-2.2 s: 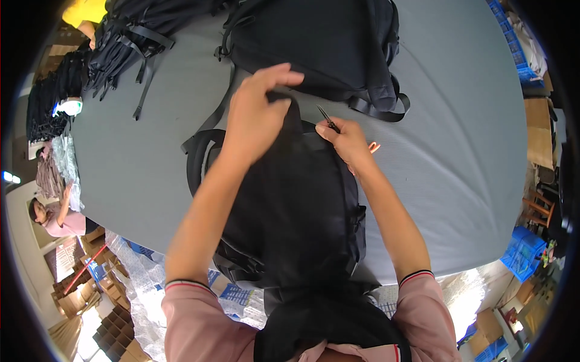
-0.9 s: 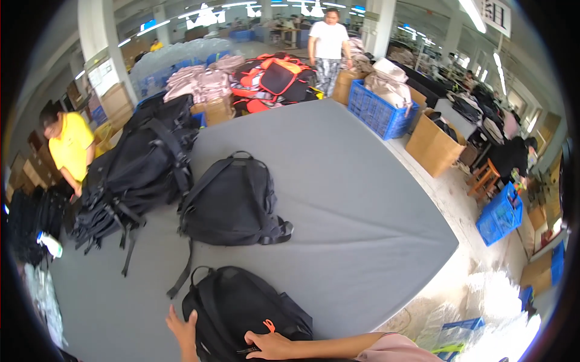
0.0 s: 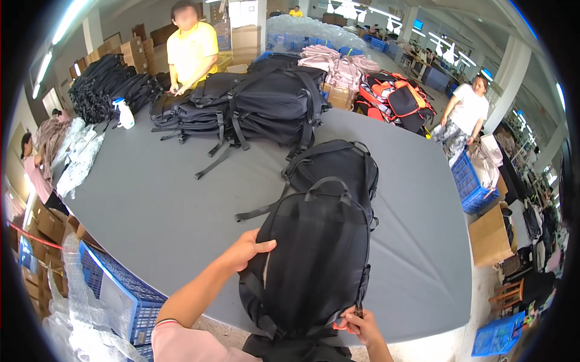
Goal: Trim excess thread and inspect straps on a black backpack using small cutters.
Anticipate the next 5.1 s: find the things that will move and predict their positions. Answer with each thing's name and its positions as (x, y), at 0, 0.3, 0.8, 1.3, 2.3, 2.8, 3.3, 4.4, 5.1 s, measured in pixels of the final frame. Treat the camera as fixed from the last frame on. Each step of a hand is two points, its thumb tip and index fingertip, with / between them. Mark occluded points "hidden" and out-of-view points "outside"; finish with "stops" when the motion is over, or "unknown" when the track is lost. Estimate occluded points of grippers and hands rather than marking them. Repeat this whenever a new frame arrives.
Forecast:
black backpack: (308, 261) (301, 173) (243, 62) (262, 100) stops
black backpack: (333, 165) (333, 165) (333, 165) (333, 165) (362, 252) (360, 263) (350, 237) (341, 229) (334, 232)
small thread snips with orange cord: (359, 312) (364, 304) (346, 289) (368, 259) (358, 303) (373, 254) (350, 246) (354, 221) (350, 218)
left hand: (278, 241)/(280, 235) (261, 140)/(263, 142) (232, 68)/(232, 73) (297, 151)/(292, 149) (293, 302)/(294, 272) (328, 231)/(326, 229) (338, 211)/(335, 216) (337, 205)/(338, 208) (337, 206)/(338, 208)
right hand: (348, 315)/(344, 315) (352, 307)/(348, 307) (334, 288)/(333, 286) (362, 254)/(356, 258) (358, 306)/(363, 300) (369, 254)/(365, 254) (347, 249)/(348, 239) (351, 223)/(355, 218) (347, 220)/(350, 216)

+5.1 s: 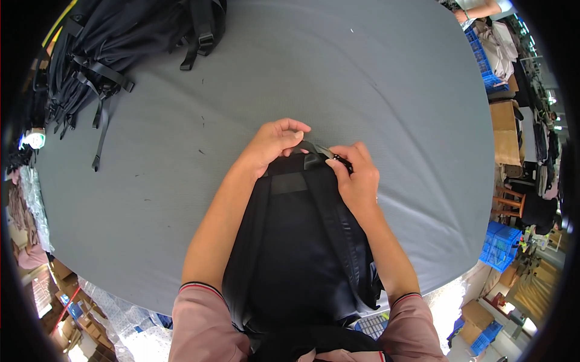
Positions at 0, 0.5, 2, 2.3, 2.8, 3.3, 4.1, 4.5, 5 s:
black backpack: (299, 243) (291, 237) (290, 239) (288, 239) (289, 238) (289, 233) (287, 238) stops
small thread snips with orange cord: (335, 157) (323, 151) (314, 148) (315, 148) (321, 149) (332, 135) (291, 135) (281, 151) (279, 152)
left hand: (305, 134)/(309, 132) (284, 139)/(290, 130) (301, 120)/(302, 139) (297, 119)/(300, 137) (297, 118)/(301, 137) (246, 126)/(255, 128) (271, 161)/(273, 156) stops
right hand: (330, 161)/(335, 154) (314, 155)/(316, 144) (328, 151)/(329, 153) (325, 151)/(325, 147) (321, 156)/(322, 144) (315, 140)/(321, 127) (290, 148)/(291, 133) (293, 153)/(288, 145) (294, 152)/(290, 147)

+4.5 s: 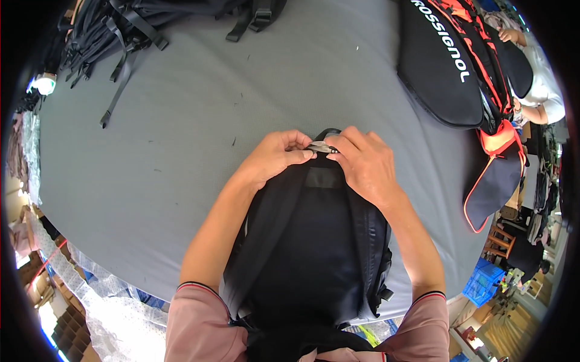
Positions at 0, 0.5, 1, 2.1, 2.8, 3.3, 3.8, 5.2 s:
black backpack: (308, 237) (307, 238) (303, 240) (297, 235) (297, 239) (297, 242) (296, 240) (265, 253)
small thread snips with orange cord: (324, 148) (322, 149) (318, 150) (297, 139) (273, 148) (269, 148) (265, 148) (275, 161)
left hand: (312, 155)/(311, 151) (310, 154)/(310, 149) (307, 156)/(308, 151) (262, 154)/(258, 142) (265, 150)/(264, 133) (261, 149)/(259, 133) (258, 149)/(256, 131) (255, 157)/(256, 137)
right hand: (335, 153)/(334, 145) (336, 153)/(336, 147) (332, 154)/(330, 148) (289, 140)/(293, 131) (280, 151)/(276, 140) (277, 152)/(277, 145) (270, 149)/(269, 143) (280, 172)/(280, 160)

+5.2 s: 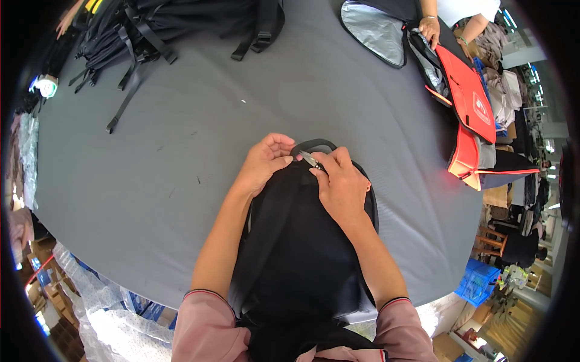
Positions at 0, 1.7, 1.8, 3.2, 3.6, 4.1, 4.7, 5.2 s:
black backpack: (304, 240) (312, 243) (312, 242) (351, 217) (332, 237) (326, 252) (316, 240) (318, 238)
small thread snips with orange cord: (312, 161) (355, 160) (366, 158) (399, 208) (382, 226) (373, 236) stops
left hand: (292, 159)/(292, 142) (325, 147)/(331, 141) (326, 147)/(332, 141) (343, 161)/(340, 136) (293, 246)/(275, 219) (288, 271)/(285, 261) (278, 255)/(276, 251) (281, 256)/(277, 251)
right hand: (315, 171)/(317, 160) (343, 150)/(347, 152) (353, 150)/(354, 152) (397, 208)/(395, 201) (382, 227)/(383, 215) (370, 237)/(371, 227) stops

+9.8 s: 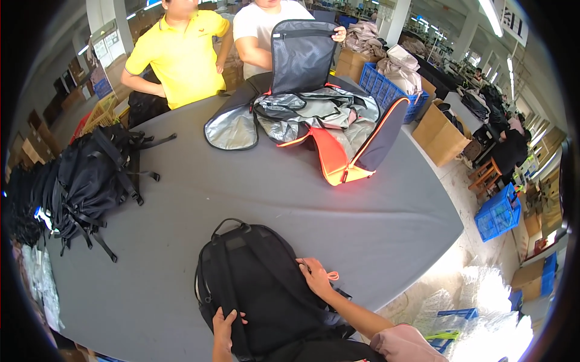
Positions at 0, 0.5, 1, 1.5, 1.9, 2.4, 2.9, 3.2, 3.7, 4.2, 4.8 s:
black backpack: (256, 288) (256, 288) (258, 288) (257, 286) (259, 288) (252, 289) (247, 293) (243, 290) (251, 284) (251, 273) (244, 278)
small thread snips with orange cord: (305, 266) (305, 266) (305, 266) (306, 265) (306, 266) (326, 251) (309, 279) (302, 277) (259, 217) (241, 220) (232, 228)
left hand: (235, 311)/(234, 309) (235, 310)/(234, 308) (236, 310)/(235, 309) (236, 310)/(235, 308) (236, 311)/(236, 308) (233, 312)/(235, 309) (232, 344)/(234, 334) (211, 313)/(214, 299) (225, 222)/(224, 209) (225, 220)/(231, 215) (220, 224)/(222, 229)
right hand: (301, 266)/(299, 260) (301, 266)/(299, 260) (301, 265)/(299, 260) (302, 264)/(300, 259) (302, 266)/(300, 260) (317, 249)/(313, 247) (299, 288)/(302, 286) (294, 284)/(295, 278) (252, 222)/(255, 215) (241, 222)/(241, 220) (230, 231)/(231, 228)

